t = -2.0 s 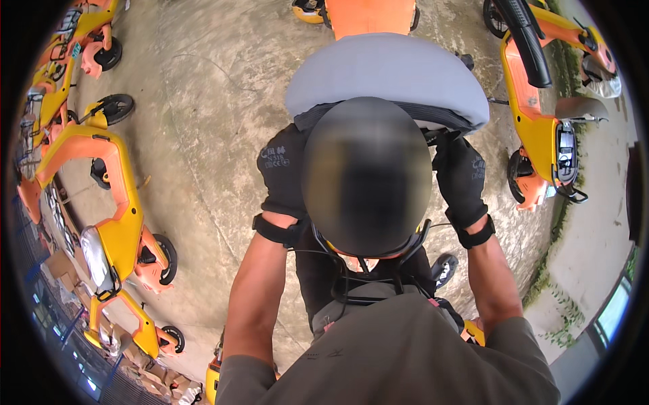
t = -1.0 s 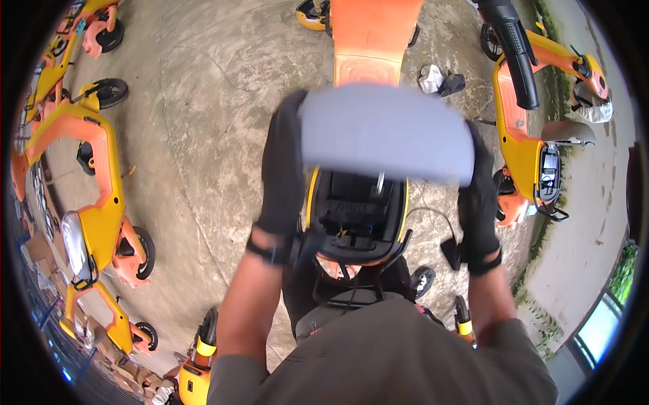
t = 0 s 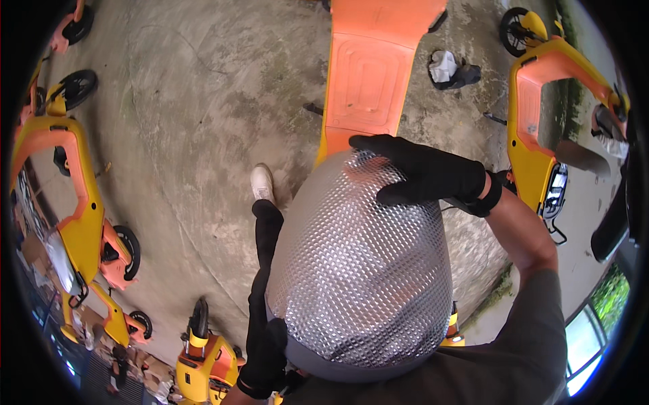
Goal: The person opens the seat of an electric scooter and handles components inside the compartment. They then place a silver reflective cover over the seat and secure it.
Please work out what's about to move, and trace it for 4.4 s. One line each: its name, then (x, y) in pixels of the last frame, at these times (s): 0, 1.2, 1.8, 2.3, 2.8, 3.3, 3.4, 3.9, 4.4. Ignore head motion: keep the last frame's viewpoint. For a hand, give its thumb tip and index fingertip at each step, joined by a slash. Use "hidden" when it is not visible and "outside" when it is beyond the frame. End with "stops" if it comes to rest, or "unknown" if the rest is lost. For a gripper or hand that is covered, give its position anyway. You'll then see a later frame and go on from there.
scooter seat with gray and silver reflective cover: (360, 263) (367, 277) (354, 254) (348, 251) (371, 237) (385, 133) (384, 133) (369, 100) (364, 85)
left hand: (282, 307)/(269, 274) (284, 289)/(262, 251) (255, 272)/(241, 230) (233, 271)/(261, 224) (197, 269)/(188, 220) (295, 212)/(256, 172) (303, 195)/(259, 152) (274, 141)/(258, 141) (320, 147)/(316, 145)
right hand: (383, 196)/(364, 140) (390, 365)/(401, 323) (413, 329)/(454, 295) (397, 327)/(460, 269) (439, 263)/(491, 236) (438, 240)/(471, 203) (451, 223)/(478, 192) (438, 192)/(456, 167) (393, 175)/(398, 174)

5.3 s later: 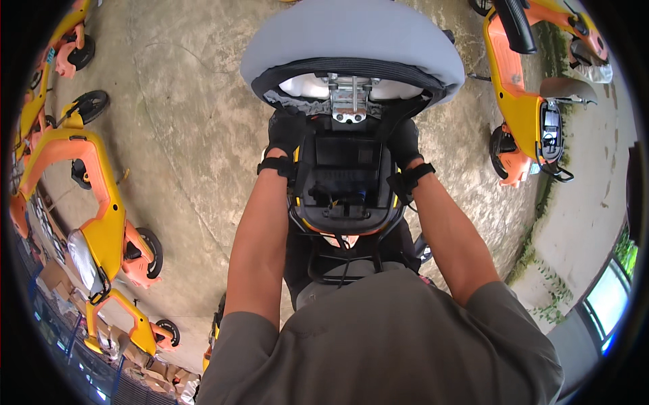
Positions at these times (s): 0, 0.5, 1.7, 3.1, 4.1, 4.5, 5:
scooter seat with gray and silver reflective cover: (352, 53) (365, 47) (344, 47) (360, 59) (367, 65) (345, 54) (332, 49)
left hand: (308, 118)/(302, 116) (306, 109)/(304, 112) (302, 110)/(299, 110) (305, 124)/(301, 113) (323, 125)/(308, 117) (296, 122)/(299, 133) (305, 143)/(309, 143)
right hand: (380, 117)/(386, 124) (376, 114)/(380, 119) (375, 117)/(375, 121) (361, 120)/(372, 110) (373, 126)/(379, 124) (383, 147)/(382, 143) (379, 116)/(380, 122)

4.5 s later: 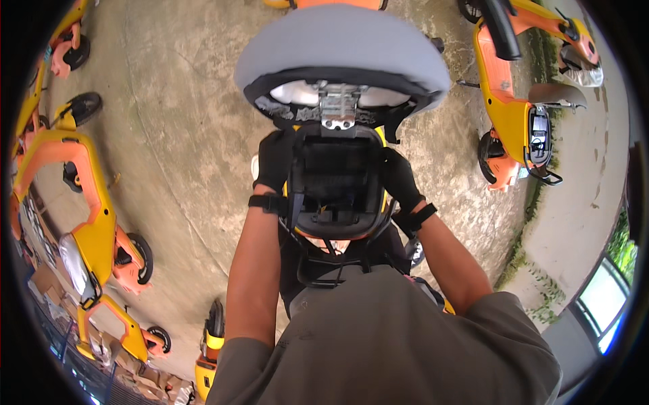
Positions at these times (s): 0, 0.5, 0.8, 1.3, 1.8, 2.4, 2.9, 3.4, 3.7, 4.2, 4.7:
scooter seat with gray and silver reflective cover: (342, 63) (330, 58) (349, 55) (365, 48) (357, 50) (349, 70) (355, 54) (353, 59) (347, 60) (329, 70) (339, 71)
left hand: (292, 129)/(294, 139) (300, 149)/(304, 149) (297, 150)/(305, 150) (302, 145)/(307, 148) (307, 145)/(312, 148) (314, 115)/(315, 114) (332, 128)/(332, 129) (360, 127)/(351, 130) (392, 124)/(392, 127) (383, 164)/(379, 155) (368, 149)/(374, 145)
right hand: (376, 155)/(375, 150) (372, 124)/(374, 130) (367, 141)/(370, 140) (392, 119)/(395, 111) (380, 134)/(383, 136) (377, 141)/(377, 139) (382, 128)/(382, 135) (381, 146)/(384, 143) (388, 157)/(384, 150) (380, 156)/(377, 149) (381, 193)/(376, 183)

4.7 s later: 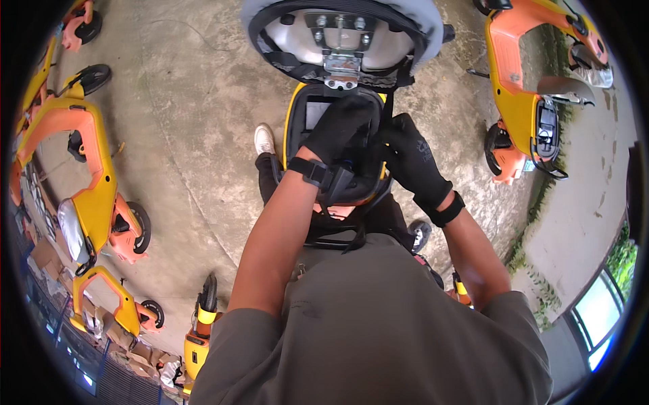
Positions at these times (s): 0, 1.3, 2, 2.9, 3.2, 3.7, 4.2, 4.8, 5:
scooter seat with gray and silver reflective cover: (343, 32) (331, 24) (341, 25) (338, 29) (336, 29) (330, 25) (337, 26) (335, 30) (329, 38)
left hand: (369, 109)/(376, 108) (295, 105)/(301, 102) (291, 109)/(298, 106) (324, 96)/(333, 93) (323, 114)/(331, 91) (306, 89)/(309, 70) (337, 107)/(338, 85) (324, 104)/(328, 99) (317, 119)/(322, 101)
right hand: (379, 152)/(375, 141) (362, 128)/(358, 128) (332, 113)/(331, 108) (319, 145)/(316, 132) (317, 113)/(311, 100) (364, 113)/(355, 121) (341, 69)/(336, 78) (344, 113)/(338, 99) (330, 107)/(328, 84)

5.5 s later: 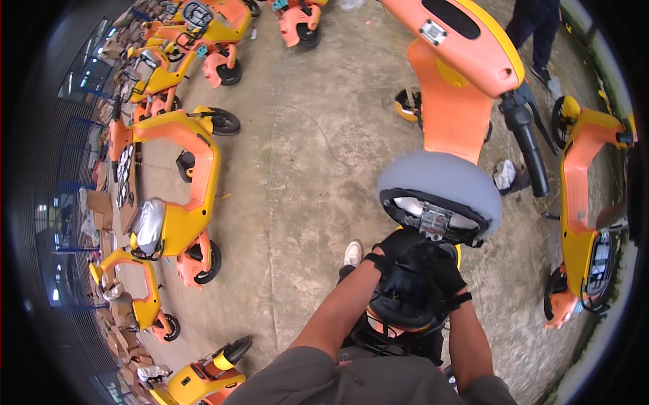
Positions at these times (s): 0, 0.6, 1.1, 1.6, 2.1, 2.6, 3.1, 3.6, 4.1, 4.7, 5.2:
scooter seat with gray and silver reflective cover: (439, 195) (440, 197) (440, 196) (439, 197) (439, 196) (433, 190) (432, 186) (429, 185) (432, 186) (428, 180) (422, 183)
left hand: (423, 241)/(423, 244) (422, 252)/(430, 242) (419, 255)/(424, 245) (426, 247)/(427, 244) (422, 257)/(424, 245) (409, 236)/(401, 231) (412, 255)/(413, 259) (434, 243)/(439, 241) (439, 240)/(438, 240) (421, 227)/(422, 221) (429, 230)/(425, 223)
right hand: (422, 258)/(418, 255) (426, 257)/(427, 250) (423, 254)/(419, 249) (419, 261)/(416, 250) (425, 257)/(428, 248) (447, 244)/(446, 241) (442, 251)/(443, 244) (430, 254)/(432, 249) (429, 258)/(429, 252) (443, 250)/(440, 252) (396, 262)/(400, 258)

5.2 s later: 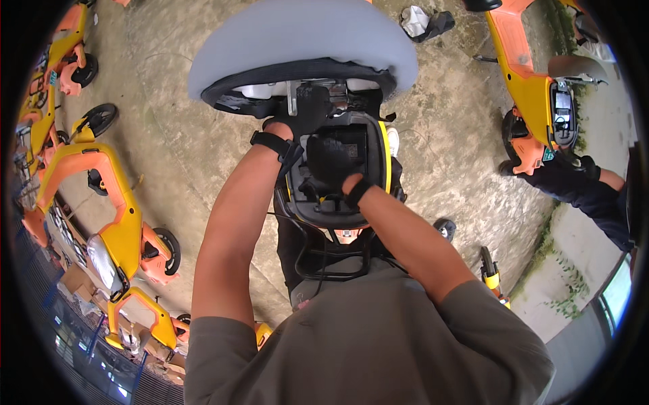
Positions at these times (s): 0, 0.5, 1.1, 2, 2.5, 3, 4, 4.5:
scooter seat with gray and silver reflective cover: (302, 56) (306, 55) (306, 50) (314, 48) stops
left hand: (332, 106)/(325, 99) (317, 105)/(326, 88) (324, 126)/(325, 114) (334, 118)/(328, 116) (336, 122)/(344, 119) (332, 115)/(330, 113) (333, 116)/(332, 117) (332, 118)/(327, 111)
right hand: (312, 156)/(314, 150) (341, 163)/(339, 160) (364, 134)/(357, 130) (340, 155)/(329, 151) (329, 159)/(329, 153) (346, 162)/(338, 148) (331, 164)/(321, 155) (353, 153)/(343, 141)

